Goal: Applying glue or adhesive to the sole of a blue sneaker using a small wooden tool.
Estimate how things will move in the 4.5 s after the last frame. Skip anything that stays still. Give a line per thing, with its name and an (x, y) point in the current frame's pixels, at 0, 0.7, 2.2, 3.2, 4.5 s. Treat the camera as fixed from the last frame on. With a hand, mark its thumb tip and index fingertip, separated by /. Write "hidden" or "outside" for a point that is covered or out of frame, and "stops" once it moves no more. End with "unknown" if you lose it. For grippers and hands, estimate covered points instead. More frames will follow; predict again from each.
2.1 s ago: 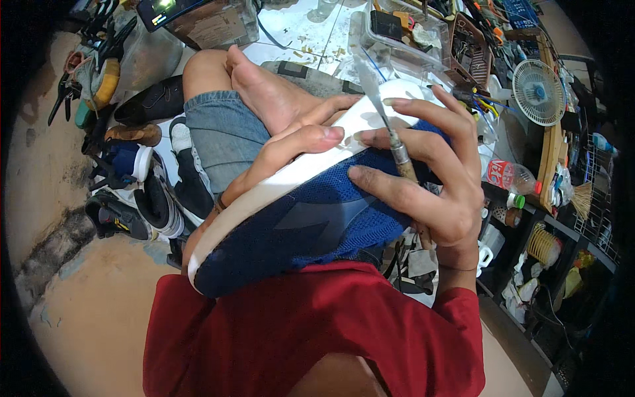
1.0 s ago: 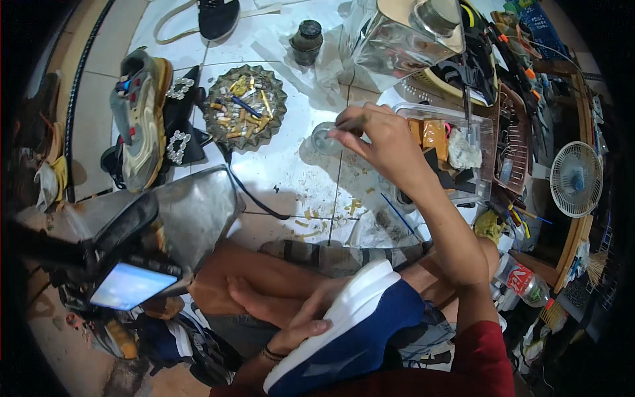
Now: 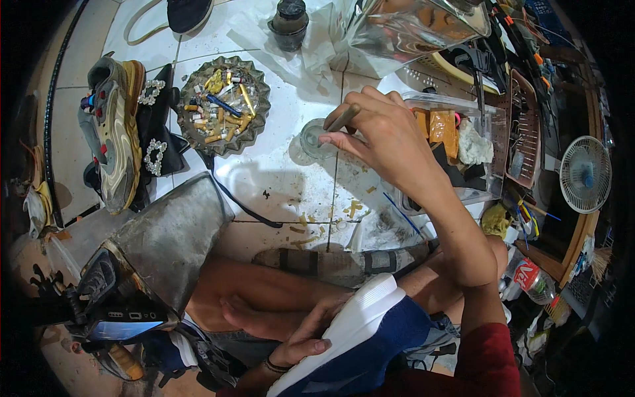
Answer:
blue sneaker with white sole: (359, 343) (350, 327) (345, 381) (345, 377) (346, 376)
wooden-handled palette knife: (339, 122) hidden (412, 380) (404, 356) (407, 359)
left hand: (327, 344)/(348, 297) (332, 313)/(337, 275) (364, 371)/(367, 336) stops
right hand: (329, 145)/(341, 126) (374, 133)/(382, 117) (394, 373)/(398, 372) (380, 356)/(382, 352) (386, 355)/(388, 355)

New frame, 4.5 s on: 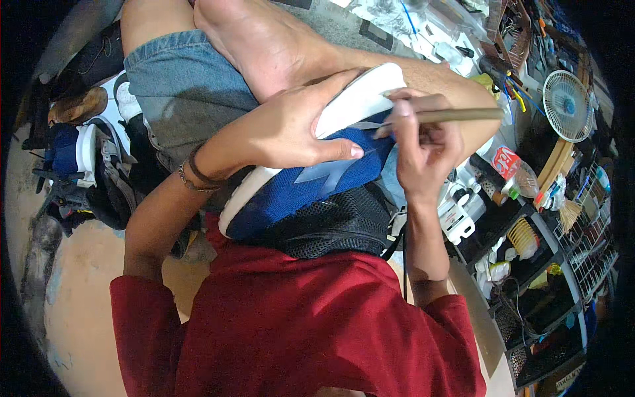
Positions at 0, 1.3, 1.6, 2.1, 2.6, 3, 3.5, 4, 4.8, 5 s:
blue sneaker with white sole: (317, 164) (319, 168) (318, 168) (315, 165) (325, 126) (333, 113) (332, 111) (335, 105) (328, 115) (330, 138)
wooden-handled palette knife: (429, 117) (431, 118) (424, 120) (423, 121) hidden outside hidden hidden (505, 17) (518, 55)
left hand: (355, 155)/(368, 80) (358, 156)/(368, 78) (358, 158)/(371, 78) (356, 158)/(368, 78) (316, 130)/(340, 65) (311, 128)/(341, 82) (317, 118)/(342, 79) (324, 113)/(349, 63) (326, 126)/(345, 50) (347, 138)/(364, 48)

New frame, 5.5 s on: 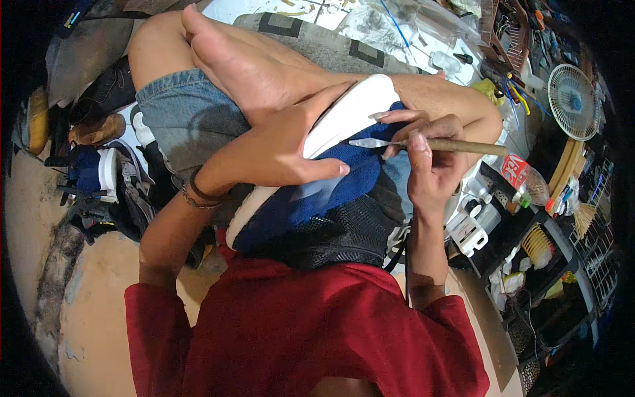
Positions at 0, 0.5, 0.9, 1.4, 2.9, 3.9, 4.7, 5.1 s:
wooden-handled palette knife: (433, 144) (426, 147) (423, 147) (423, 140) (414, 135) (414, 135) (409, 136) (419, 138)
left hand: (341, 166)/(356, 81) (351, 164)/(354, 91) (350, 169)/(353, 97) (345, 179)/(355, 93) (340, 180)/(352, 95) (341, 179)/(351, 94) (343, 182)/(353, 96) (345, 182)/(355, 92)
right hand: (411, 132)/(417, 134) (403, 132)/(411, 137) (394, 136)/(402, 139) (386, 131)/(392, 134) (383, 126)/(387, 136) (384, 124)/(388, 137) (379, 127)/(383, 134) (388, 127)/(391, 132)

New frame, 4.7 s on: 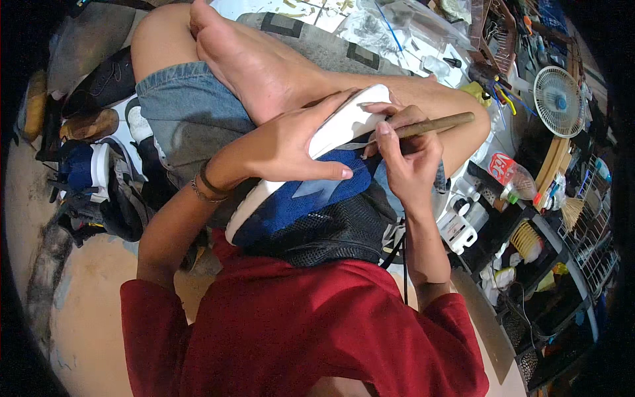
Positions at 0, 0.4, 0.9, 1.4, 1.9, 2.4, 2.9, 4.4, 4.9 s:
blue sneaker with white sole: (313, 182) (314, 184) (312, 183) (312, 183) (313, 183) (313, 183) (315, 184) (316, 182) (322, 169)
wooden-handled palette knife: (407, 131) (416, 133) (406, 132) (403, 132) (418, 137) (416, 133) (412, 141) (416, 135) (446, 104)
left hand: (343, 176)/(352, 95) (345, 176)/(355, 90) (345, 177)/(355, 91) (344, 176)/(353, 92) (346, 177)/(355, 91) (346, 177)/(354, 91) (345, 178)/(352, 95) (347, 176)/(356, 93) (355, 142)/(343, 101)
right hand: (379, 123)/(382, 130) (387, 123)/(390, 128) (378, 124)/(381, 132) (376, 125)/(378, 132) (386, 125)/(391, 133) (389, 122)/(392, 130) (378, 133)/(383, 138) (382, 125)/(388, 132) (440, 92)/(429, 95)

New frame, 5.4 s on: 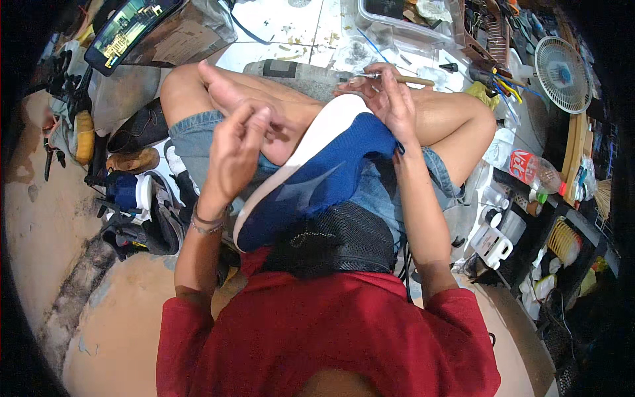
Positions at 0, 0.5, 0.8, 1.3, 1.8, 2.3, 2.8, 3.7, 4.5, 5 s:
blue sneaker with white sole: (317, 177) (307, 173) (303, 173) (302, 169) (289, 146) (294, 140) (282, 146) (291, 158) (288, 165) (299, 171)
wooden-handled palette knife: (397, 78) (387, 61) (380, 59) (388, 48) outside outside outside outside (411, 70) (395, 112)
left hand: (272, 116)/(279, 117) (320, 148)/(325, 106) (320, 158)/(328, 109) (307, 158)/(318, 105) (282, 154)/(301, 93) (281, 154)/(307, 99) (290, 138)/(317, 84) (296, 137)/(314, 90) (319, 144)/(312, 93) (331, 151)/(326, 100)
right hand: (387, 71)/(363, 69) (369, 53)/(345, 58) (357, 48)/(338, 54) (369, 28)/(340, 36) outside outside outside outside outside (363, 110)/(370, 108)

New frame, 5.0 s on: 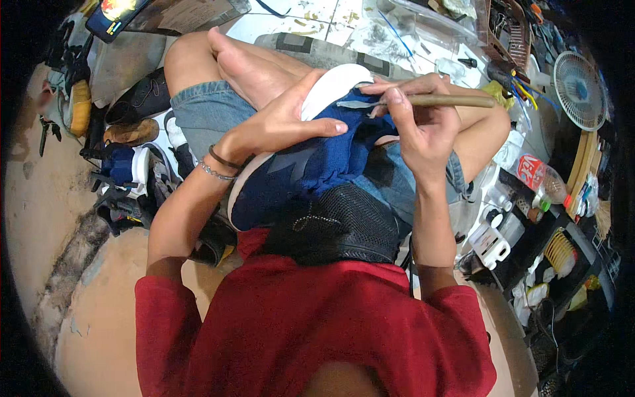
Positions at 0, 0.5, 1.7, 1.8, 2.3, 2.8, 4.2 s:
wooden-handled palette knife: (419, 100) (411, 86) (412, 95) (412, 94) (421, 84) (413, 87) (415, 83)
right hand: (386, 94)/(392, 92) (382, 82)/(383, 83) (390, 84)/(391, 92) (392, 83)/(393, 91) (394, 79)/(396, 81) (390, 81)/(388, 84) (394, 78)/(393, 82)

